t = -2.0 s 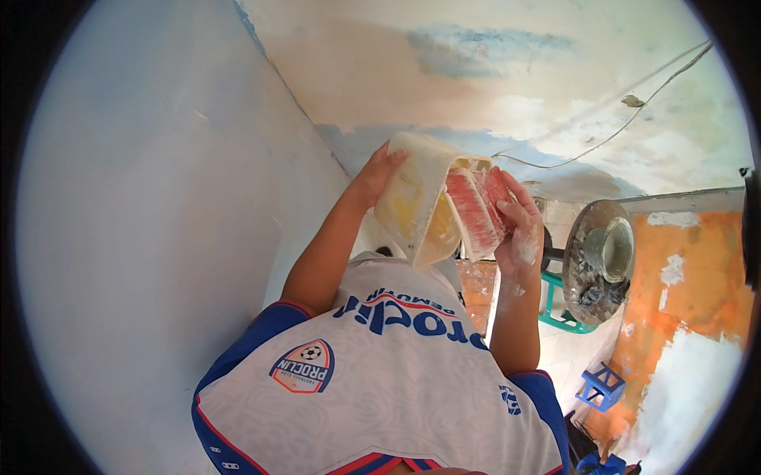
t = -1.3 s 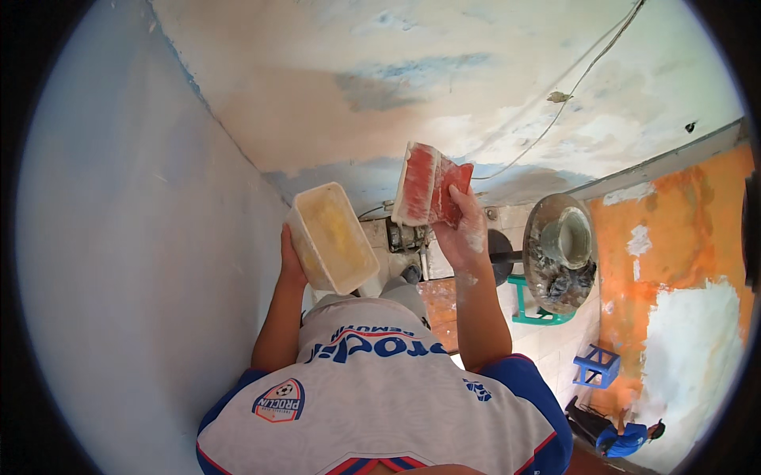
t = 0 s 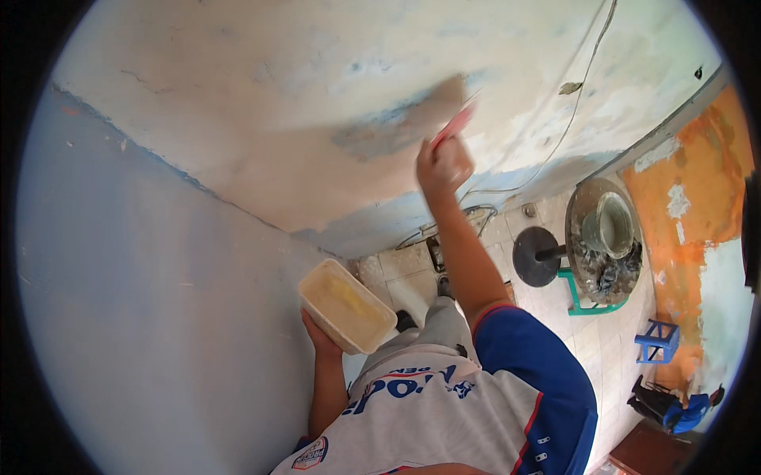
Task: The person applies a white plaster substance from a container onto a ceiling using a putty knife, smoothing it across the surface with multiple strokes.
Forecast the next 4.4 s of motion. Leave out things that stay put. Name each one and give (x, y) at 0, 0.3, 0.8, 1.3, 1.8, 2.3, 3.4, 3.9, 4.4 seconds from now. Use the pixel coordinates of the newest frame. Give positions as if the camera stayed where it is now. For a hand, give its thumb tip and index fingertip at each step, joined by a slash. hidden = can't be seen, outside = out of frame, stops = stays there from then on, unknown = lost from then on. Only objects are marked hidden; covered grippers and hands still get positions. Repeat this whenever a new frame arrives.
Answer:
translucent rectangular plastic tub: (346, 306) (346, 308) (347, 310) (348, 314) (349, 318) (349, 319) (350, 333) (349, 332) (342, 337)
red plastic putty knife: (455, 123) (405, 146) (474, 107) (472, 95) (417, 128) (382, 176) (433, 140) (436, 143) (442, 147)
right hand: (423, 136)/(428, 155) (394, 163)/(402, 181) (439, 128)/(444, 146) (443, 123)/(447, 132) (419, 146)/(423, 159) (399, 184)/(404, 191) (417, 163)/(425, 176) (419, 170)/(423, 183) (430, 170)/(431, 178)

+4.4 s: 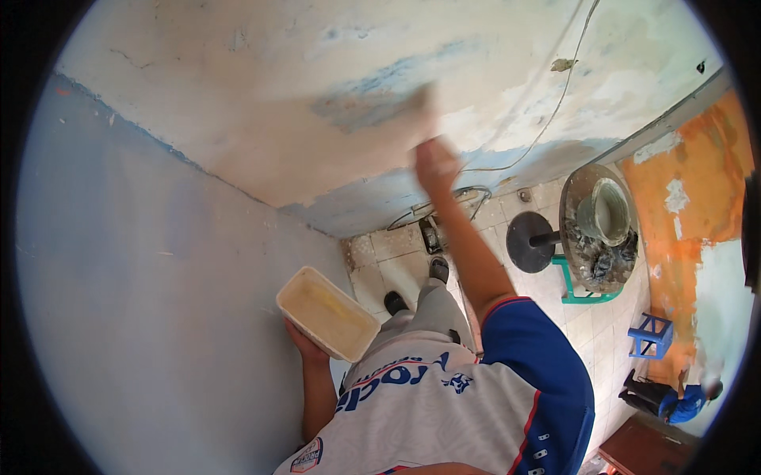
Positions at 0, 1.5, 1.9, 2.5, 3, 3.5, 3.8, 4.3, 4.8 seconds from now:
translucent rectangular plastic tub: (327, 315) (331, 316) (333, 316) (326, 296) (316, 284) (315, 280) (313, 271) (306, 268) hidden
red plastic putty knife: (429, 121) (341, 150) (427, 103) (440, 79) (488, 69) (476, 76) (354, 142) (365, 116) (388, 94)
left hand: (284, 317)/(303, 295) (287, 320)/(307, 299) (288, 320)/(307, 298) (283, 306)/(302, 283) (273, 292)/(292, 267) (272, 288)/(291, 262) (270, 279)/(290, 250) (264, 275)/(283, 250) unknown
right hand: (417, 144)/(418, 152) (339, 174)/(342, 179) (402, 127)/(403, 140) (418, 105)/(422, 113) (455, 88)/(457, 104) (451, 100)/(451, 117) (358, 164)/(365, 170) (362, 143)/(365, 146) (374, 119)/(377, 128)

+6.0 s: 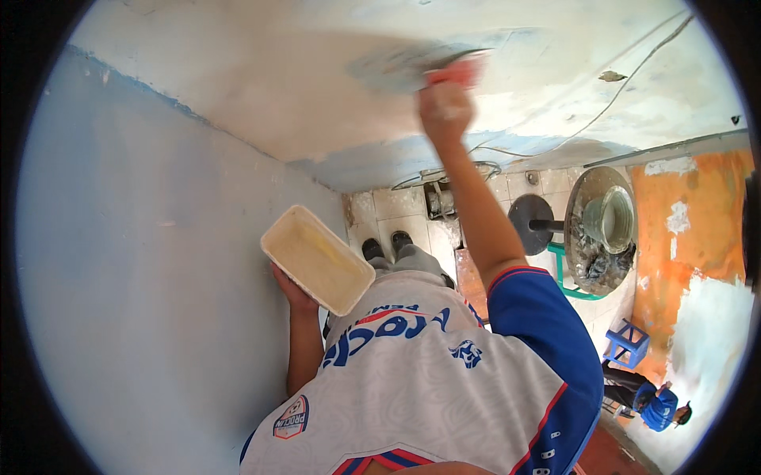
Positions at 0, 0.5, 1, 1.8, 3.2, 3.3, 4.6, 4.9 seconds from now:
translucent rectangular plastic tub: (317, 260) (316, 259) (315, 257) (322, 261) hidden hidden (314, 201) (310, 206)
red plastic putty knife: (455, 71) (444, 102) (356, 118) (468, 69) (340, 211) (338, 207) (286, 244) (278, 229)
right hand: (427, 90)/(427, 98) (421, 113)/(423, 136) (359, 143)/(366, 159) (418, 90)/(420, 110) (384, 215)/(371, 200) (379, 212)/(364, 194) (306, 241)/(269, 225) (310, 239)/(271, 222)

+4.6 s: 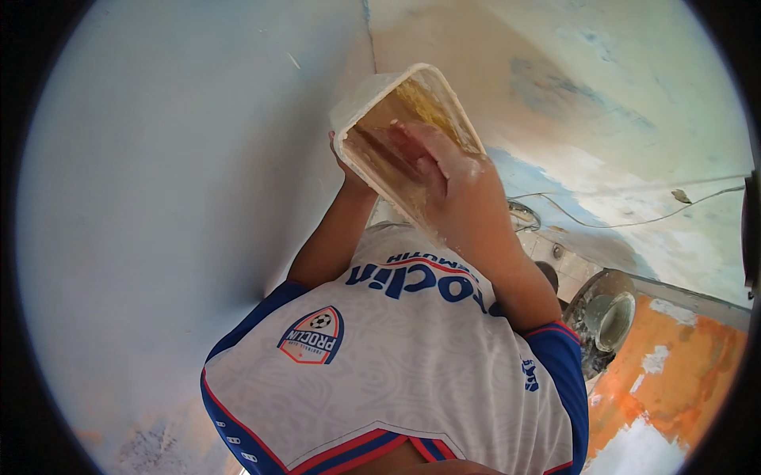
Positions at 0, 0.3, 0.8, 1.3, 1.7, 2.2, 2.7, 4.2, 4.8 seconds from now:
red plastic putty knife: (410, 152) (404, 137) (399, 140) (386, 139) (393, 139) (405, 137) (407, 139) (388, 150) (416, 150)
right hand: (429, 160)/(409, 125) (425, 164)/(404, 126) (422, 163)/(404, 124) (418, 161)/(403, 125) (423, 159)/(408, 126) (422, 158)/(415, 128) (422, 155)/(414, 128) (412, 170)/(403, 135) (435, 173)/(428, 139)

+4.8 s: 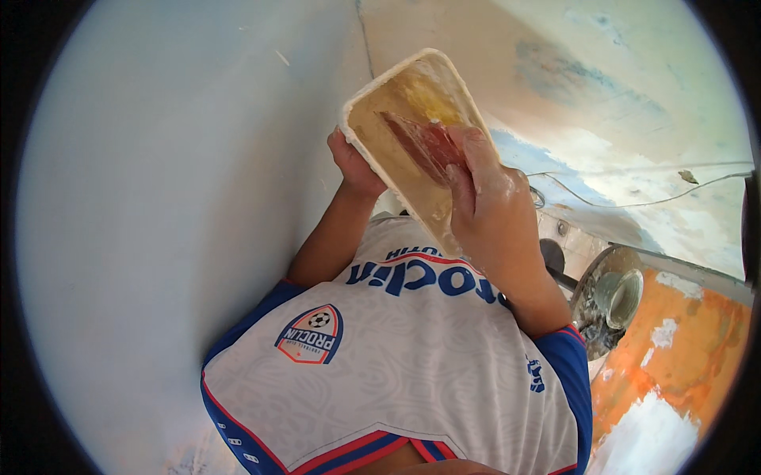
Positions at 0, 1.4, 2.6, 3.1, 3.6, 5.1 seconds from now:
translucent rectangular plastic tub: (419, 142) (538, 220) (539, 249) (472, 207) (439, 172) (402, 179)
red plastic putty knife: (428, 146) (583, 260) (609, 258) (565, 201) (523, 176) (602, 107)
left hand: (341, 121)/(388, 99) (477, 183)/(515, 166) (509, 219)/(514, 194) (425, 172)/(440, 151) (378, 135)/(417, 128) (337, 158)/(370, 145)
right hand: (450, 170)/(441, 134) (586, 277)/(596, 263) (618, 281)/(617, 245) (587, 228)/(577, 188) (539, 207)/(530, 175) (580, 117)/(579, 135)

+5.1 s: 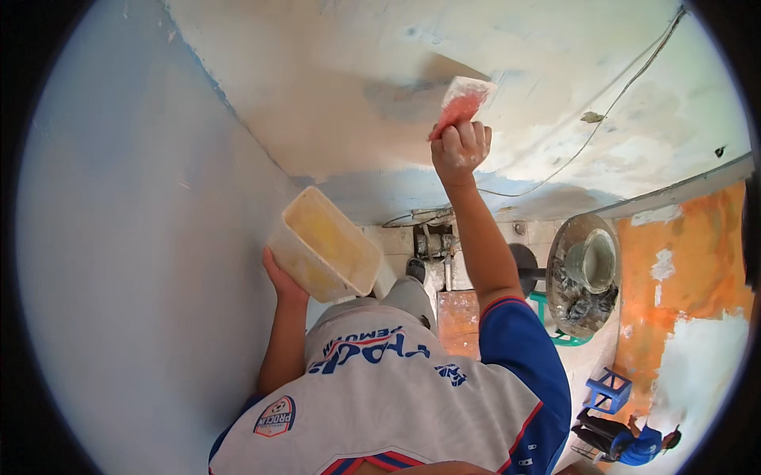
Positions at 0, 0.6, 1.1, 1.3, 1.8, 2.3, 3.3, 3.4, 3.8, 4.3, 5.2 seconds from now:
translucent rectangular plastic tub: (323, 246) (317, 261) (320, 264) (319, 265) stops
red plastic putty knife: (461, 106) (405, 116) (389, 124) (492, 109) (495, 112) (506, 151) (457, 102) (410, 107) (425, 98) (415, 112) (396, 119)
left hand: (264, 246)/(288, 226) (261, 262)/(285, 241) (264, 264)/(287, 244) (262, 268)/(284, 247) (259, 269)/(282, 250) (258, 270)/(279, 249) (264, 269)/(288, 249) (265, 267)/(289, 248) unknown
right hand: (446, 125)/(450, 143) (399, 140)/(399, 144) (391, 147)/(393, 159) (450, 120)/(450, 131) (462, 124)/(461, 135) (496, 159)/(492, 163) (436, 114)/(440, 116) (394, 126)/(398, 131) (413, 109)/(417, 115) (397, 125)/(402, 131) (386, 142)/(394, 156)

